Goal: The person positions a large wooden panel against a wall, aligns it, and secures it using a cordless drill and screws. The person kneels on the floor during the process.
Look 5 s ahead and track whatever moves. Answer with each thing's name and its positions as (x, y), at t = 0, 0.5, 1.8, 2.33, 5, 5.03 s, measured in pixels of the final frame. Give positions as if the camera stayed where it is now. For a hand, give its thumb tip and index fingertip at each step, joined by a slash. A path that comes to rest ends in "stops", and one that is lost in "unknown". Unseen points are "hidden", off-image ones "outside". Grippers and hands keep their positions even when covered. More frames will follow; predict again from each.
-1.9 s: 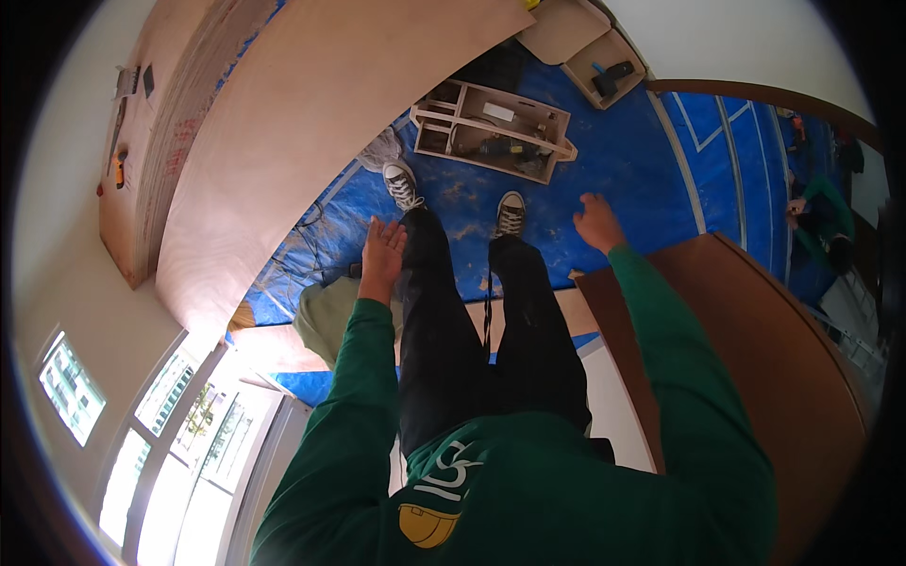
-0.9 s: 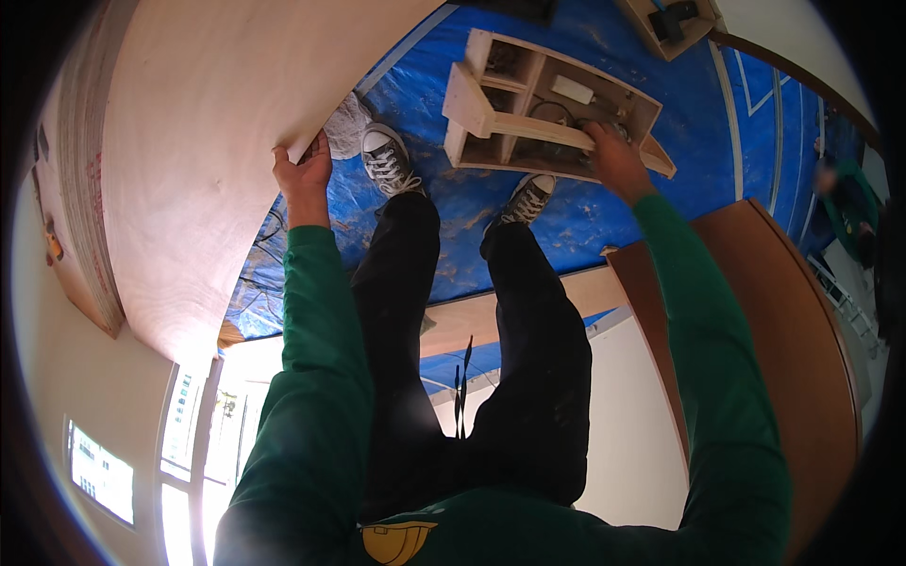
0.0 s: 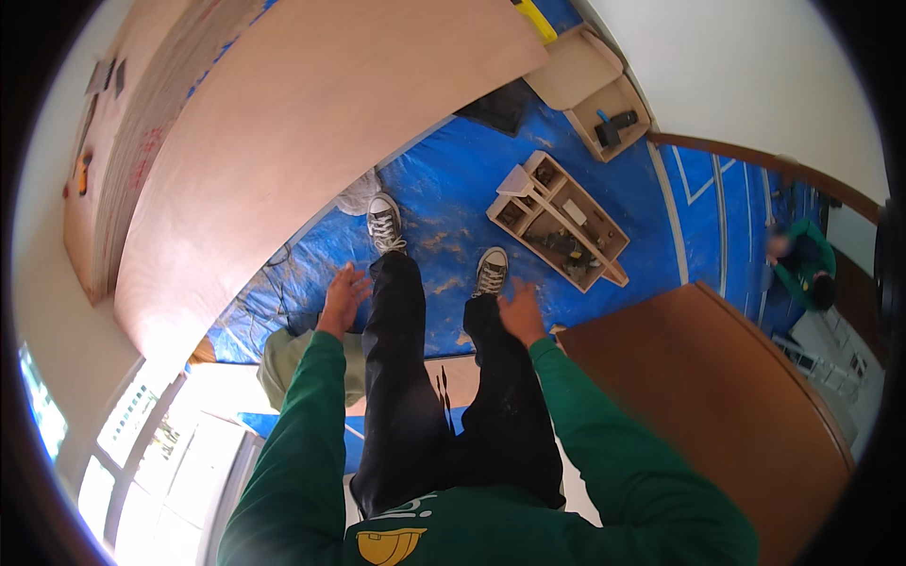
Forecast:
flat black plastic case: (497, 108) (497, 108) (620, 118) (629, 154) stops
long narrow plywood board: (450, 382) (450, 382) (450, 382) (450, 382) (404, 543) (401, 549)
left hand: (347, 263)/(355, 264) (411, 351)/(406, 340) (477, 320)/(469, 309) (423, 362)/(430, 346) (398, 560)/(406, 547) (394, 563)/(402, 549)
right hand: (502, 294)/(515, 273) (494, 196)/(499, 176) (635, 168)/(652, 158) (514, 345)/(510, 314) (463, 547)/(473, 519) (453, 558)/(465, 534)

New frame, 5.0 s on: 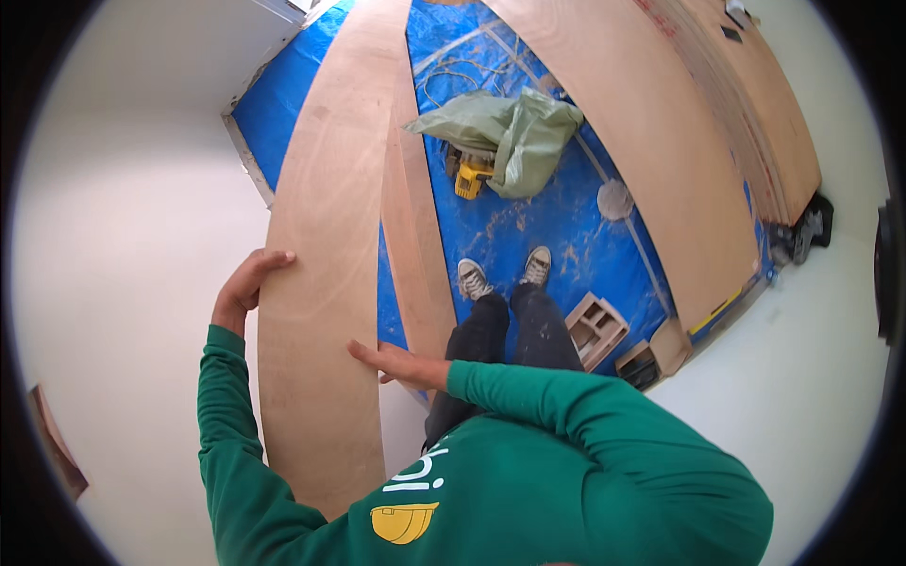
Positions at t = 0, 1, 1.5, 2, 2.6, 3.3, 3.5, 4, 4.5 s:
long narrow plywood board: (326, 262) hidden outside (830, 171) (675, 291) (697, 300) (732, 269) (664, 302) (651, 268)

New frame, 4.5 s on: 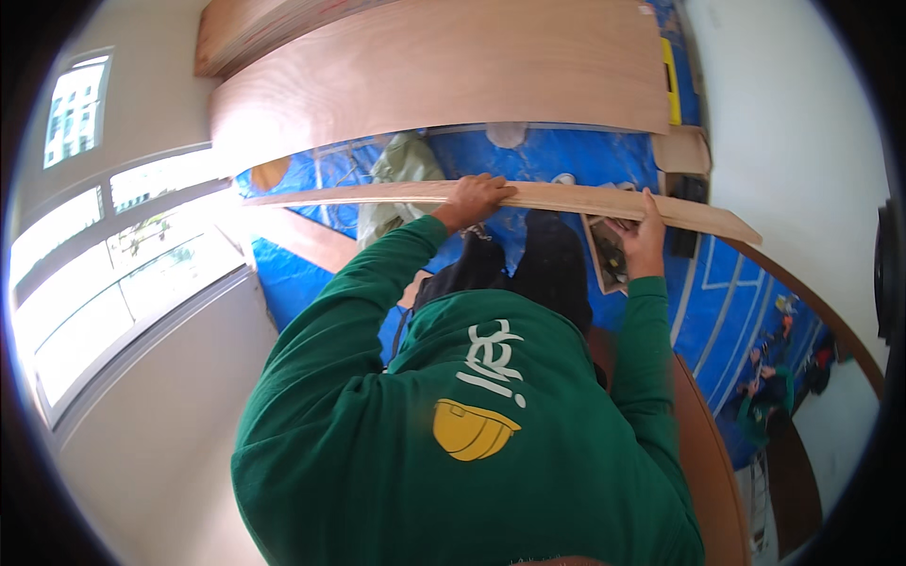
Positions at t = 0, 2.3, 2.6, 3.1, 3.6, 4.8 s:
long narrow plywood board: (517, 197) (458, 146) (498, 149) (521, 136) (521, 116) (532, 116)
left hand: (499, 204)/(514, 191) (314, 217)/(300, 226) (320, 173)/(323, 171) (327, 150)/(328, 149) (325, 138)/(321, 139) (440, 123)/(441, 109)
right hand: (646, 189)/(634, 192) (679, 122)/(691, 110) (667, 134)/(669, 131) (638, 129)/(640, 129) (633, 108)/(637, 113) (684, 96)/(689, 107)

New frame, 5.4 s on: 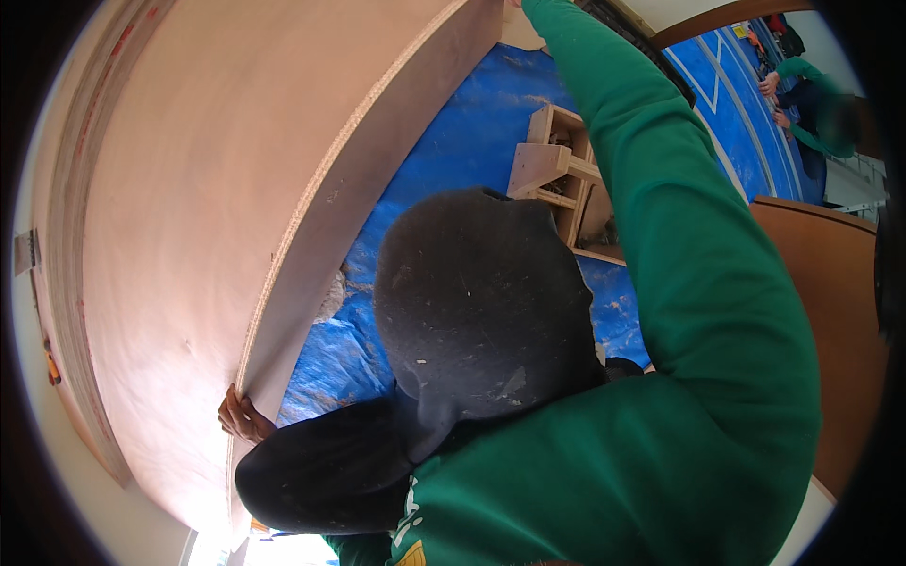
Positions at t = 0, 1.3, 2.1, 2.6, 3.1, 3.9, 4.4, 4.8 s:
long narrow plywood board: (340, 191) (334, 243) (301, 318) (301, 316) (354, 257) (353, 219) (340, 181) (338, 205)
large plywood sheet: (219, 163) (219, 163) (219, 163) (219, 163) (219, 163) (235, 166) (216, 139) (234, 148)
left hand: (244, 398)/(232, 387) (265, 403)/(233, 408) (266, 393)/(253, 406) (258, 381)/(244, 389) (306, 421)/(289, 410) (217, 432)/(237, 417) (191, 425)/(204, 417) (205, 429)/(222, 421)
right hand: outside (450, 23)/(465, 28) (473, 3)/(472, 6) outside (498, 7)/(494, 0) (468, 1)/(452, 4) outside outside

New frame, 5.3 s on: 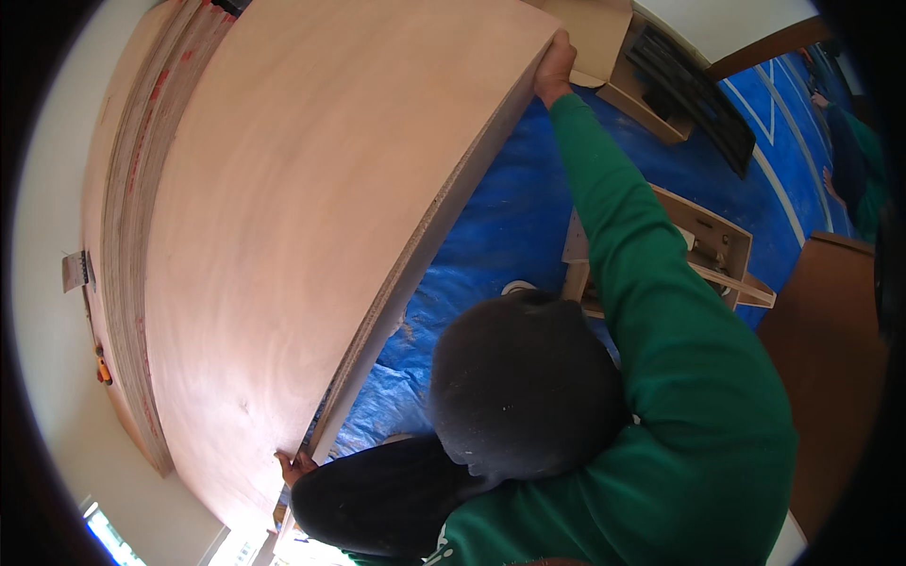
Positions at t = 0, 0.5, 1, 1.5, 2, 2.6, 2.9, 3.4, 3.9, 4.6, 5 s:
long narrow plywood board: (411, 269) (393, 309) (354, 384) (348, 392) (358, 379) (346, 389) (338, 395) (312, 466) (325, 453) (332, 415) (321, 398)
large plywood sheet: (297, 198) (291, 252) (275, 288) (258, 310) (275, 310) (243, 366) (241, 350) (237, 367) (227, 363) (188, 364) (188, 354)
left hand: (274, 449)/(289, 444) (287, 456)/(299, 448) (294, 440)/(313, 435) (286, 442)/(304, 435) (288, 443)/(306, 444) (286, 442)/(303, 439) (286, 439)/(303, 436) (285, 436)/(303, 430) (309, 469)/(307, 483) (300, 467)/(310, 474) (280, 458)/(289, 466)
right hand: (557, 26)/(530, 30) (563, 10)/(530, 15) (551, 3)/(531, 8) outside/(541, 2) outside (420, 85)/(404, 12) (354, 361)/(288, 369) (309, 378)/(278, 391) (297, 376)/(269, 393) (224, 385)/(201, 412) (228, 385)/(204, 409)

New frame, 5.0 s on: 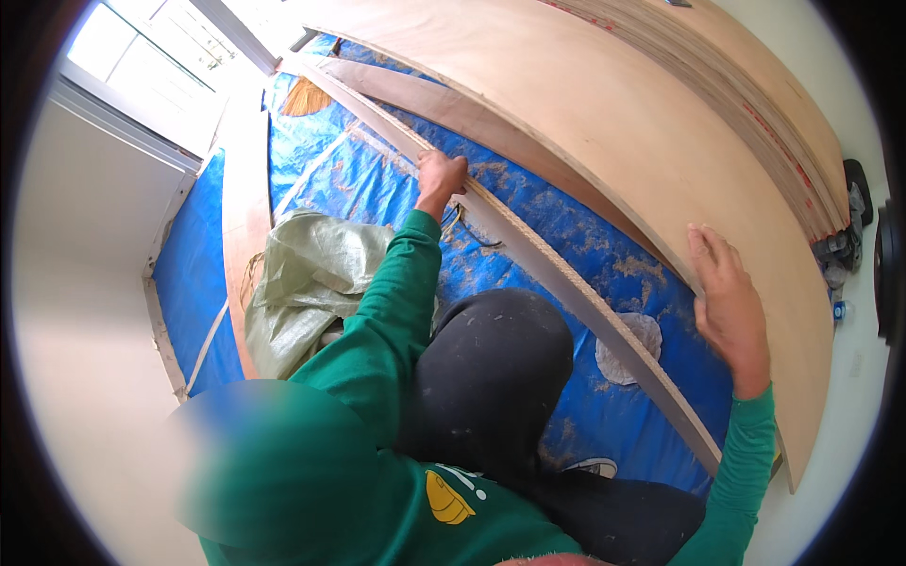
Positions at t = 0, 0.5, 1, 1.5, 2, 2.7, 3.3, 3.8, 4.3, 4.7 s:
long narrow plywood board: (535, 258) (529, 247) (523, 256) (510, 263) (522, 259) (571, 294) (534, 268) (601, 344) (655, 394) (628, 372)
large plywood sheet: (644, 134) (618, 163) (616, 179) (609, 202) (613, 207) (653, 251) (684, 256) (675, 246) (728, 323) (712, 304)
left hand: (458, 161)/(432, 163) (458, 154)/(428, 158) (452, 166)/(423, 156) (416, 163)/(404, 167) (422, 154)/(403, 143) (547, 224)/(522, 222) (514, 203)/(506, 207) (490, 183)/(484, 192) (486, 186)/(474, 197) (643, 231)/(630, 225)
right hand: (712, 293)/(696, 230) (653, 322)/(643, 272) (643, 320)/(633, 278) (638, 321)/(627, 281) (638, 319)/(630, 280) (625, 316)/(628, 277) (609, 320)/(615, 303) (793, 426)/(807, 430) (754, 484)/(748, 478) (752, 485)/(750, 477)

